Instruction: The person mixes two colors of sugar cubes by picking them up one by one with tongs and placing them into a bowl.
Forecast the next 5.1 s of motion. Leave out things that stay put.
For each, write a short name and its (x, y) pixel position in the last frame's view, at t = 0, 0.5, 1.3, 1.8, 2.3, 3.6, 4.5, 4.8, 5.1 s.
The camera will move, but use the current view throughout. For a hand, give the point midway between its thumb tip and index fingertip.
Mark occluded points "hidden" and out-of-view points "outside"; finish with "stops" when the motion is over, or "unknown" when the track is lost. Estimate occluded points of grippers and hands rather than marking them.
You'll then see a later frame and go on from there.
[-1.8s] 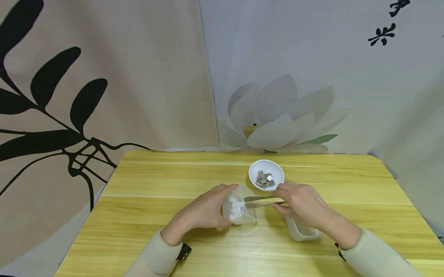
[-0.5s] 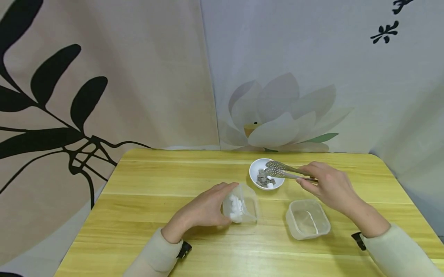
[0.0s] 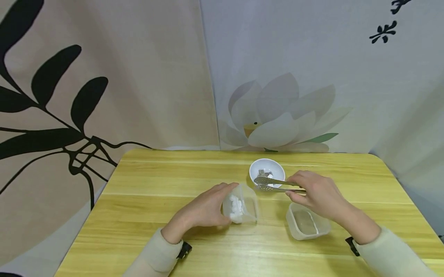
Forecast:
metal tongs: (280, 185) (268, 192) (255, 197) (255, 197) (255, 198) (291, 168) (278, 190) (269, 198) (264, 202)
right hand: (282, 188) (268, 193) (254, 197) (256, 200) (256, 200) (296, 174) (281, 191) (272, 198) (266, 201)

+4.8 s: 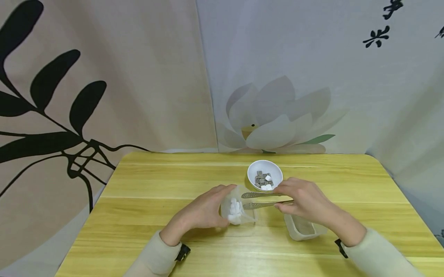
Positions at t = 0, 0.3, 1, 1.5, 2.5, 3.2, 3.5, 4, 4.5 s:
metal tongs: (267, 199) (262, 203) (255, 205) (252, 204) (254, 203) (282, 179) (289, 174) (289, 177) (277, 189)
white sugar cube: hidden hidden hidden hidden hidden (256, 179) (264, 174) (259, 180) (259, 180)
right hand: (270, 200) (264, 202) (256, 203) (254, 201) (257, 201) (285, 183) (291, 178) (293, 181) (280, 190)

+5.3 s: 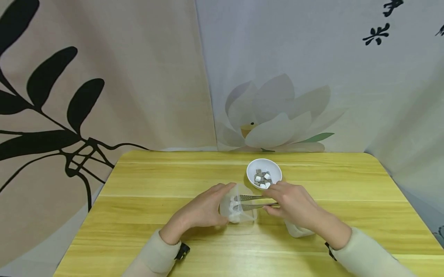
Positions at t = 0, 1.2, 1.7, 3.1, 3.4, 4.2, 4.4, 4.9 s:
metal tongs: (259, 202) (256, 202) (273, 187) (271, 192) (262, 198) (255, 204) stops
white sugar cube: hidden hidden (248, 187) (263, 181) stops
right hand: (260, 202) (259, 203) (276, 190) (274, 194) (263, 199) (258, 204) stops

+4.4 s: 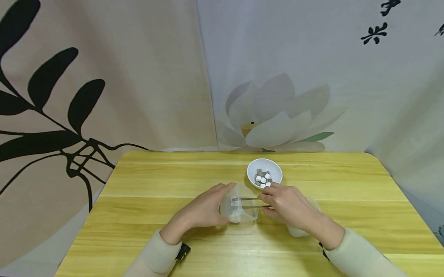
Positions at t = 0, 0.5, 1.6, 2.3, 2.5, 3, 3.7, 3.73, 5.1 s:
metal tongs: (255, 202) (256, 201) (289, 171) (279, 182) (275, 185) (269, 192) (264, 198) (264, 198) (255, 197)
white sugar cube: hidden (233, 201) (260, 171) stops
right hand: (258, 204) (260, 202) (292, 175) (282, 185) (278, 188) (273, 193) (265, 198) (264, 199) (258, 197)

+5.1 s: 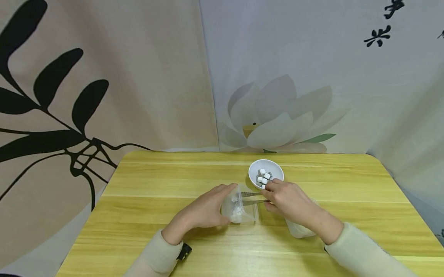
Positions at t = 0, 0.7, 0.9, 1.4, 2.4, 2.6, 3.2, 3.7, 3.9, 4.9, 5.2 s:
metal tongs: (257, 198) (257, 198) (255, 199) (256, 199) (289, 171) (286, 174) (278, 191) (268, 200) (266, 200) (259, 200) (260, 201)
right hand: (260, 198) (259, 198) (257, 198) (259, 198) (292, 174) (291, 177) (282, 193) (269, 199) (266, 200) stops

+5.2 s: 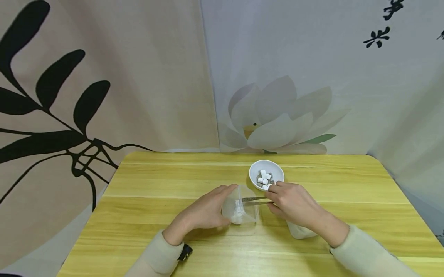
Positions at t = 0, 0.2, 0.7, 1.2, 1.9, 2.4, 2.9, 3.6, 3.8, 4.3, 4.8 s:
metal tongs: (260, 201) (259, 200) (257, 201) (263, 198) (285, 180) (291, 171) (290, 174) (274, 195) (268, 201) (258, 205) (256, 204)
white sugar cube: hidden hidden hidden hidden (259, 175) (267, 166) (275, 178) stops
right hand: (265, 201) (264, 201) (263, 202) (267, 200) (290, 182) (295, 175) (293, 176) (275, 196) (272, 200) (261, 202) (257, 200)

